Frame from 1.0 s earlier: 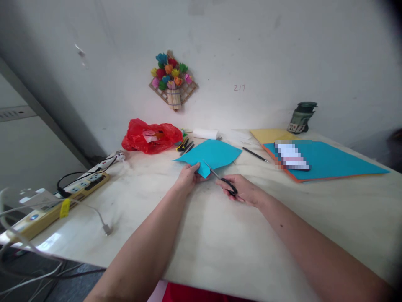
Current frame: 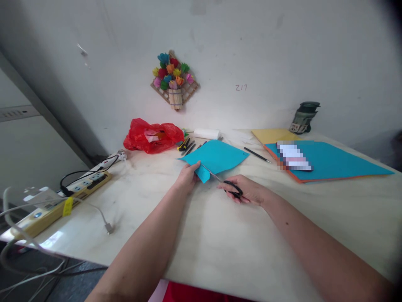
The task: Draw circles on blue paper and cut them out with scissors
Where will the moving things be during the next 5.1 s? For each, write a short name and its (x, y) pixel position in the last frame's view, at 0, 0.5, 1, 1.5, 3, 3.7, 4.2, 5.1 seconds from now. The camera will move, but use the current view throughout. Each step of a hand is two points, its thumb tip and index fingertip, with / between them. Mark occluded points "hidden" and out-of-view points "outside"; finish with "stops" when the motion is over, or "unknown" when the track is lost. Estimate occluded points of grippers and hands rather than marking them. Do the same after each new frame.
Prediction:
blue paper sheet with drawn circles: (215, 156) (221, 158) (223, 160) (221, 159) (231, 166) (229, 164) (233, 166) (239, 164)
left hand: (202, 162)/(201, 161) (202, 164)/(203, 161) (201, 164)/(201, 161) (200, 164)/(200, 161) (204, 164)/(205, 162) (206, 166)/(205, 165) (209, 168)/(208, 168) unknown
right hand: (221, 185)/(222, 192) (220, 187)/(223, 194) (219, 186)/(222, 192) (219, 186)/(224, 193) (218, 189)/(221, 196) (219, 193)/(222, 195) (220, 194)/(227, 198) (220, 193)/(230, 196)

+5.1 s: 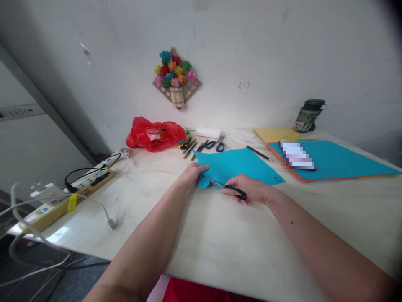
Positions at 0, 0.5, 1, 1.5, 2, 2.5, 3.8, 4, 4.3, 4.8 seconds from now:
black-handled scissors: (230, 188) (232, 176) stops
right hand: (222, 191)/(232, 195) (224, 177)/(227, 182) (225, 176)/(228, 183) (226, 174)/(231, 181) (225, 174)/(228, 180) (225, 175)/(229, 182) stops

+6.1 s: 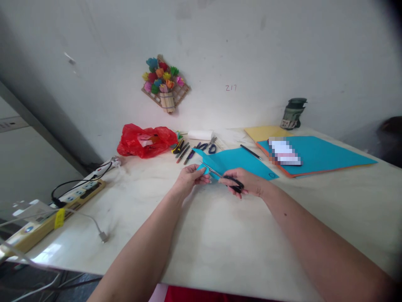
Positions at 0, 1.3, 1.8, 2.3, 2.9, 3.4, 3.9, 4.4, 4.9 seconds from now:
black-handled scissors: (227, 179) (230, 180) (229, 180) (231, 181) (231, 180) (231, 182) (231, 181) (232, 180) (242, 178)
left hand: (207, 169)/(204, 172) (208, 171)/(204, 173) (210, 176)/(208, 176) (210, 178)/(209, 178) (208, 176)/(207, 178) (209, 178)/(206, 180) (208, 178)/(206, 178) (207, 176)/(207, 177) (202, 168)/(202, 170)
right hand: (220, 180)/(224, 186) (224, 178)/(220, 184) (223, 184)/(223, 186) (224, 185)/(223, 186) (225, 184)/(224, 187) (224, 186)/(223, 188) (224, 185)/(224, 186) (225, 184)/(225, 186) (235, 180)/(237, 186)

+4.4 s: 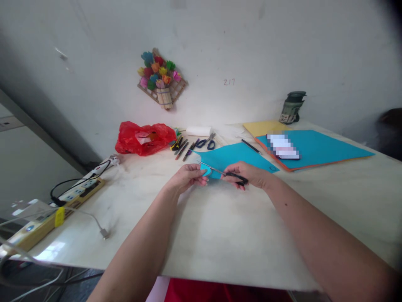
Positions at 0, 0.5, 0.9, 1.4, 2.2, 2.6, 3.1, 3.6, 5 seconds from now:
black-handled scissors: (231, 175) (240, 173) (227, 160) (230, 161) (244, 172) (241, 177) (233, 177) (231, 177) (222, 164)
blue paper sheet with drawn circles: (236, 156) (228, 155) (234, 153) (232, 153) (233, 165) (232, 165) (236, 163) (240, 163) (235, 163)
left hand: (206, 172)/(205, 173) (201, 164)/(200, 166) (208, 166)/(210, 164) (207, 165)/(205, 169) (199, 171)/(196, 174) (199, 172)/(198, 175) (203, 171)/(201, 176) (205, 174)/(203, 179) (211, 178)/(209, 177)
right hand: (223, 179)/(224, 182) (234, 175)/(235, 181) (220, 168)/(221, 160) (222, 162)/(224, 161) (240, 178)/(237, 181) (238, 183)/(236, 187) (228, 181)/(225, 184) (224, 181)/(222, 184) (215, 170)/(215, 162)

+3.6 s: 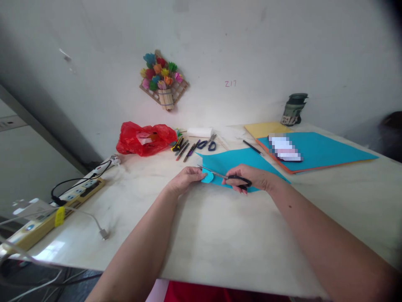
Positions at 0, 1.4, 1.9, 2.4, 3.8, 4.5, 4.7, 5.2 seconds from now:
black-handled scissors: (232, 179) (224, 166) (223, 169) (226, 163) (222, 175) stops
small blue paper circle: hidden (213, 177) (213, 182) (215, 175) (207, 167) stops
left hand: (206, 176)/(203, 180) (213, 179)/(210, 178) (213, 180)/(209, 180) (215, 171)/(213, 175) (208, 165)/(206, 168) stops
right hand: (225, 183)/(223, 185) (216, 171)/(216, 164) (215, 176)/(216, 164) (217, 169)/(221, 160) (215, 177)/(216, 179) stops

